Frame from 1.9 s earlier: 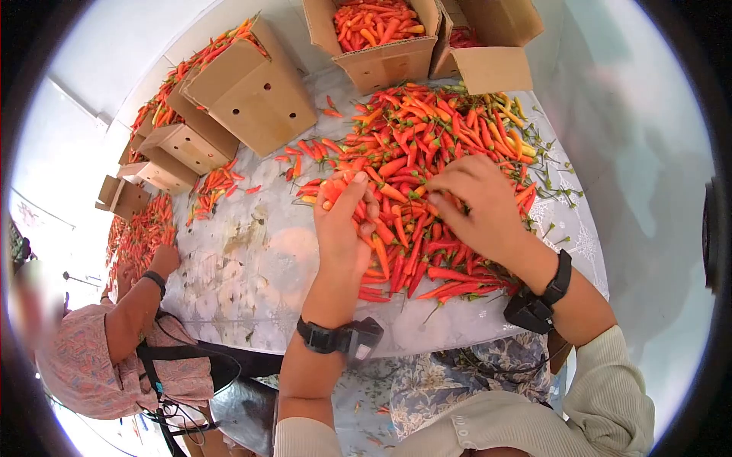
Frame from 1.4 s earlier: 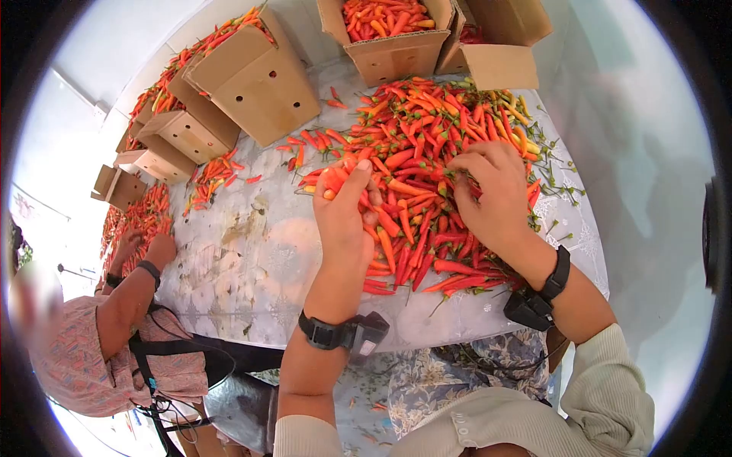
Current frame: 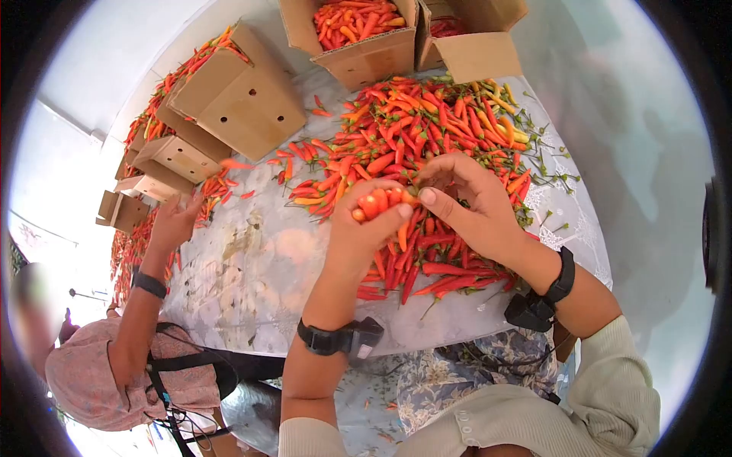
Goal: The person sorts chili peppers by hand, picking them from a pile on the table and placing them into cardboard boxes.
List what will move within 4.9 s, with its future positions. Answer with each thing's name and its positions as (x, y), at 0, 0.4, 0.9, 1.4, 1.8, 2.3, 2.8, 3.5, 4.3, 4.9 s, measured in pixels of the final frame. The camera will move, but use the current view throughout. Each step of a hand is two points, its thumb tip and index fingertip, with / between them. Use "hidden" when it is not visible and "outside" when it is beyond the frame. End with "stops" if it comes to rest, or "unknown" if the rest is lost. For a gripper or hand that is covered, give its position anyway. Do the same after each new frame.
bunch of orange chili peppers: (381, 202) (394, 210) (395, 211) (361, 194) (354, 193) (388, 209) (394, 213) (399, 219) (356, 195) (386, 207)
orange-red chili pepper: hidden hidden hidden hidden (429, 160) (416, 205) (426, 211) (431, 218) hidden hidden
left hand: (405, 205)/(397, 190) (429, 218)/(416, 198) (427, 218)/(417, 199) (393, 196)/(382, 180) (381, 185)/(369, 176) (427, 220)/(405, 200) (431, 225)/(416, 204) (432, 233)/(423, 210) (387, 198)/(377, 184) (421, 212)/(406, 193)
right hand: (426, 195)/(427, 186) (428, 197)/(439, 195) (438, 170)/(438, 186) (449, 153)/(444, 129) (448, 150)/(448, 136) (430, 204)/(426, 186) (428, 192)/(435, 206) (439, 181)/(437, 196) (432, 155)/(426, 134) (428, 200)/(424, 189)

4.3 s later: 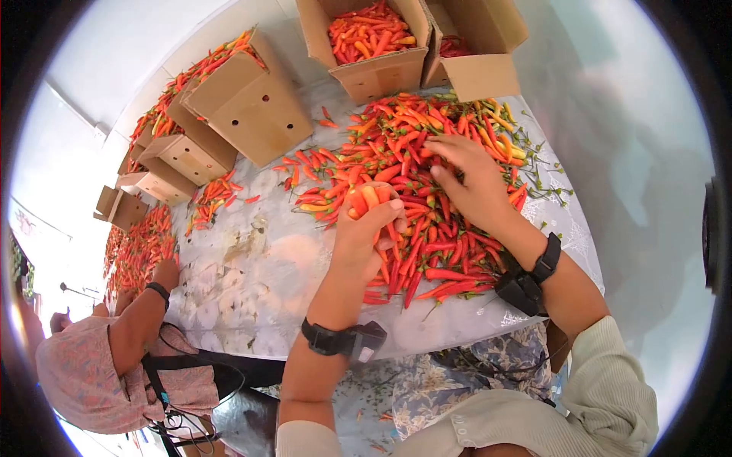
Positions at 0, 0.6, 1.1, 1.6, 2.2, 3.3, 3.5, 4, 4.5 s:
bunch of orange chili peppers: (368, 200) (396, 212) (404, 222) (403, 215) (358, 194) (355, 191) (368, 195) (386, 201) (382, 204)
orange-red chili pepper: hidden hidden hidden hidden hidden hidden (403, 174) (416, 190) (418, 179)
left hand: (397, 204)/(388, 191) (429, 217)/(414, 201) (431, 236)/(425, 211) (429, 226)/(423, 205) (376, 192)/(374, 186) (378, 192)/(374, 180) (395, 195)/(393, 181) (410, 205)/(393, 185) (412, 211)/(395, 190)
right hand: (439, 167)/(434, 147) (436, 207)/(432, 197) (438, 205)/(438, 211) (436, 201)/(445, 206) (480, 157)/(476, 142) (417, 155)/(403, 147) (430, 196)/(421, 186) (434, 213)/(434, 194) (451, 185)/(449, 149)

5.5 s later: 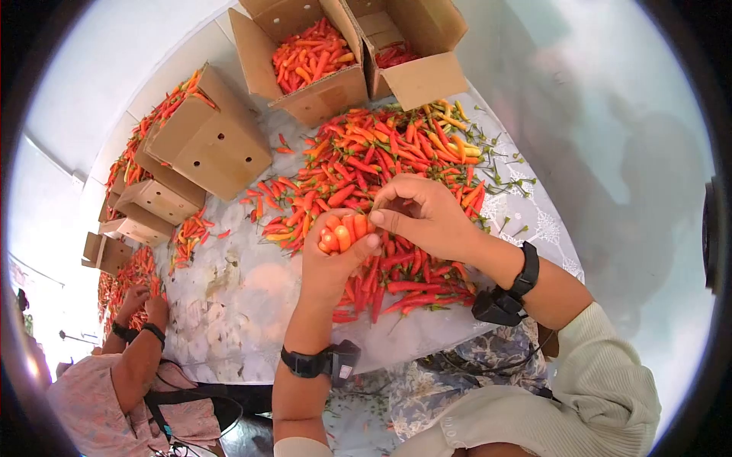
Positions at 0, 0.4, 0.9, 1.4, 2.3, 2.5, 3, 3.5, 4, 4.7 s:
bunch of orange chili peppers: (345, 233) (347, 239) (316, 225) (329, 227) (312, 224) (302, 220) (313, 222) (319, 225) (300, 220) (336, 231)
orange chili pepper: hidden hidden hidden hidden hidden hidden hidden hidden (361, 201) (366, 229)
left hand: (373, 237)/(356, 217) (376, 243)/(364, 220) (338, 222)/(335, 214) (353, 224)/(344, 214) (333, 227)/(333, 210) (320, 219)/(319, 204) (334, 223)/(331, 206) (345, 228)/(338, 212) (319, 219)/(315, 204) (366, 241)/(352, 216)
right hand: (376, 218)/(382, 215) (380, 213)/(383, 226) (421, 179)/(408, 165) (388, 219)/(385, 203) (419, 157)/(421, 151) (406, 188)/(404, 171) (372, 224)/(370, 217) (388, 235)/(399, 220) (393, 208)/(395, 197) (382, 197)/(386, 180)

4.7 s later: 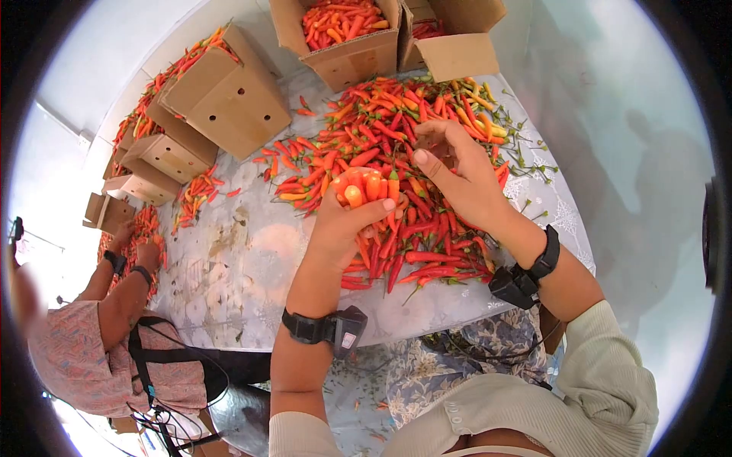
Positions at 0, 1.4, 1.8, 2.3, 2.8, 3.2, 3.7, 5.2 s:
bunch of orange chili peppers: (361, 189) (344, 180) (307, 178) (299, 177) (352, 181) (371, 192) (369, 195) (339, 184)
orange chili pepper: (393, 190) (374, 175) hidden hidden hidden hidden hidden hidden
left hand: (393, 201)/(378, 176) (371, 192)/(369, 168) (327, 172)/(332, 160) (325, 171)/(321, 165) (381, 181)/(370, 170) (403, 202)/(384, 177) (404, 211)/(388, 178) (369, 186)/(365, 167)
right hand: (415, 157)/(419, 142) (438, 143)/(433, 144) (406, 218)/(382, 211) (392, 230)/(391, 217) (395, 198)/(400, 187) (407, 171)/(409, 175) (425, 155)/(429, 159) (625, 271)/(625, 269)

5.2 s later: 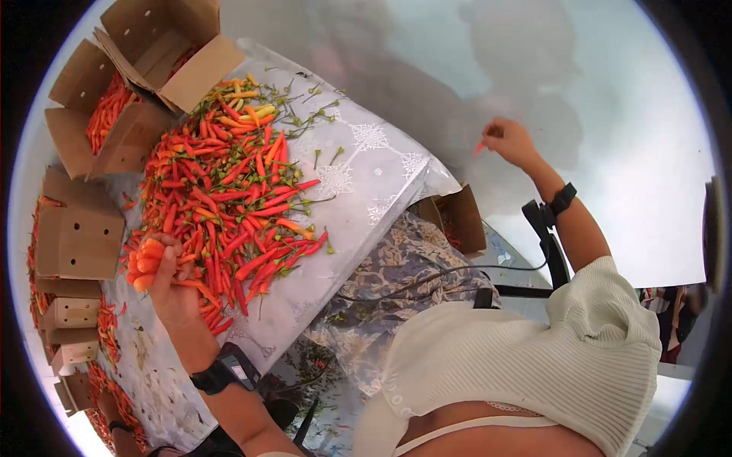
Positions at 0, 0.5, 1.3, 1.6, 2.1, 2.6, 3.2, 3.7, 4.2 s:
bunch of red chili peppers: hidden hidden hidden hidden hidden (178, 209) (187, 230) (186, 237) (186, 273)
right hand: (485, 139)/(485, 137) (407, 82)/(403, 65) (230, 121)/(226, 106) (229, 121)/(226, 112) (223, 207)/(226, 187) (181, 218)/(189, 210) (185, 217)/(189, 216) (189, 221)/(188, 215) (201, 178)/(192, 174)

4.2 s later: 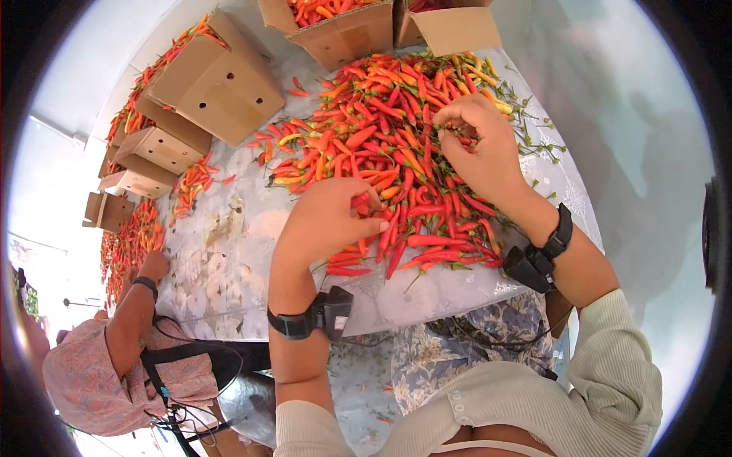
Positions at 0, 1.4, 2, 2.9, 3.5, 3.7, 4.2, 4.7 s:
bunch of red chili peppers: (361, 203) (392, 173) (349, 159) (385, 173) (378, 173) (352, 156) (338, 159) (334, 158)
left hand: (379, 220)/(369, 208) (393, 171)/(399, 164) (367, 149)/(367, 154) (404, 168)/(403, 169) (392, 165)/(394, 160) (370, 152)/(366, 143) (361, 153)/(354, 149) (357, 151)/(350, 149)
right hand: (449, 132)/(445, 122) (435, 138)/(437, 148) (427, 218)/(417, 206) (421, 171)/(421, 161) (440, 139)/(439, 138) (452, 129)/(454, 118) (407, 228)/(400, 213) (397, 226)/(384, 211)

